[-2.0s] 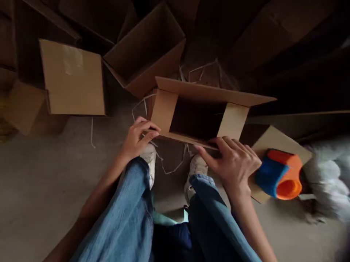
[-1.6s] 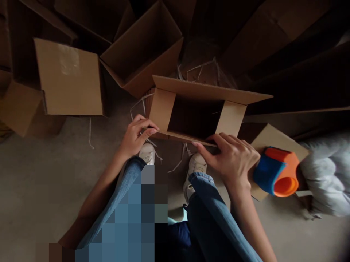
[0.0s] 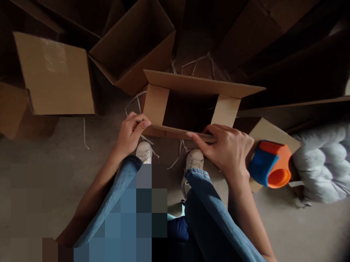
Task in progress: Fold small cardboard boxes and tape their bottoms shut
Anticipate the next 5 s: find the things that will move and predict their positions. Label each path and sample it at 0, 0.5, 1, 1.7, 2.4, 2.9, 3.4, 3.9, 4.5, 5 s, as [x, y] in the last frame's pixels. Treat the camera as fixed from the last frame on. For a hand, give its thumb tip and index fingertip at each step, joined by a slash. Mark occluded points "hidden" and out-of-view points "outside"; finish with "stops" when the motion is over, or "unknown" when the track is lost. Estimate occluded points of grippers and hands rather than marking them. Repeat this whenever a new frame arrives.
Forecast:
left hand: [151, 120]/[151, 128] [150, 119]/[152, 125] [150, 117]/[149, 118] [155, 107]/[141, 99] [156, 105]/[145, 99] [157, 102]/[150, 103] [160, 109]/[153, 103] stops
right hand: [190, 132]/[205, 138] [190, 131]/[205, 136] [190, 128]/[202, 132] [191, 120]/[199, 117] [189, 127]/[205, 98] [177, 127]/[192, 85] [183, 127]/[189, 94] [187, 127]/[192, 100] [185, 127]/[185, 112] [190, 126]/[183, 111]

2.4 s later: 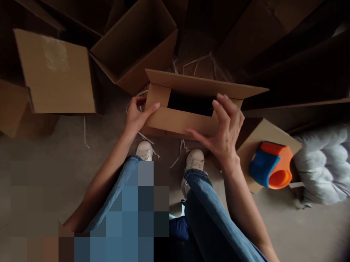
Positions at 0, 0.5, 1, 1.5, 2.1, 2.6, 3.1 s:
left hand: [158, 104]/[146, 98] [159, 102]/[151, 102] [162, 108]/[155, 102] stops
right hand: [191, 126]/[208, 98] [179, 127]/[194, 84] [184, 127]/[192, 94] [189, 127]/[194, 100] [186, 127]/[187, 111] [192, 126]/[185, 110] [194, 125]/[186, 111]

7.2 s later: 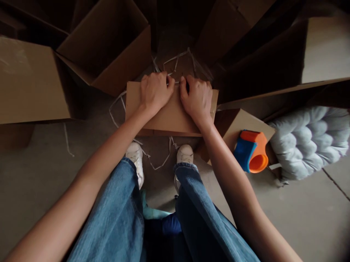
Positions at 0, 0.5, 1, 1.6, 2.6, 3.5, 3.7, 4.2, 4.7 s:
blue and orange tape dispenser: [252, 151] [252, 151] [252, 151] [252, 151] [252, 151] [251, 149] [251, 147] [251, 148] [243, 142]
left hand: [178, 76]/[172, 79] [175, 75]/[174, 80] [171, 77]/[170, 85] [135, 73]/[142, 64] [148, 72]/[149, 71] [146, 74]/[146, 82] [147, 74]/[147, 83] [146, 75]/[147, 82] [146, 75]/[145, 86]
right hand: [181, 76]/[179, 86] [181, 76]/[180, 82] [170, 89]/[172, 71] [187, 76]/[184, 69] [238, 82]/[250, 64] [232, 150]/[260, 154] [237, 149]/[259, 152] [233, 150]/[261, 153] [239, 147]/[257, 146]

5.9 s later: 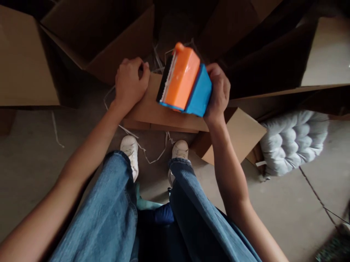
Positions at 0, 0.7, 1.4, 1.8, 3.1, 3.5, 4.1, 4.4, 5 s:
blue and orange tape dispenser: [186, 83] [172, 91] [170, 98] [172, 99] [190, 97] [173, 99] [168, 97] stops
right hand: [218, 61]/[196, 82] [215, 63]/[200, 97] [212, 69]/[193, 101] [212, 69]/[195, 102] [238, 69]/[219, 102] [203, 68]/[207, 103] [198, 65]/[205, 102] [199, 67]/[205, 102] [199, 68]/[205, 102]

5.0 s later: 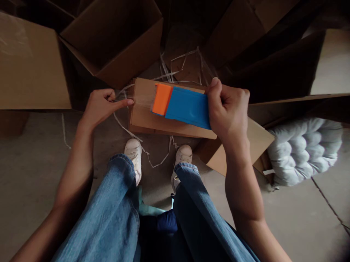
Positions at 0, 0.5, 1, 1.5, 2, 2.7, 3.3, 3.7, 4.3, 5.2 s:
left hand: [131, 102]/[106, 103] [133, 101]/[108, 102] [135, 101]/[114, 103] unknown

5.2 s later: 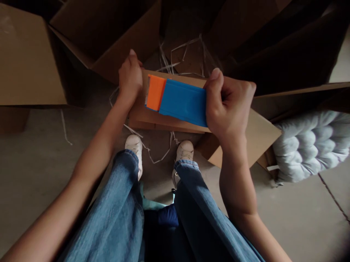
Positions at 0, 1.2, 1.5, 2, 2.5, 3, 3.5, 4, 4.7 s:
narrow brown cardboard box: [172, 101] [182, 102] [186, 102] [187, 102] [187, 102] [187, 102] [184, 102] stops
blue and orange tape dispenser: [173, 98] [210, 104] [271, 119] [309, 123] [284, 119] [260, 115] [236, 113] [235, 111] [220, 112]
left hand: [129, 51]/[144, 66] [134, 49]/[146, 71] [135, 48]/[146, 72] [134, 46]/[146, 70] [132, 45]/[144, 69] [133, 46]/[145, 71] [134, 49]/[145, 71] [139, 49]/[143, 67] [142, 50]/[141, 64]
right hand: [214, 67]/[221, 105] [228, 87]/[236, 107] [301, 100]/[289, 108] [333, 116]/[331, 110] unknown

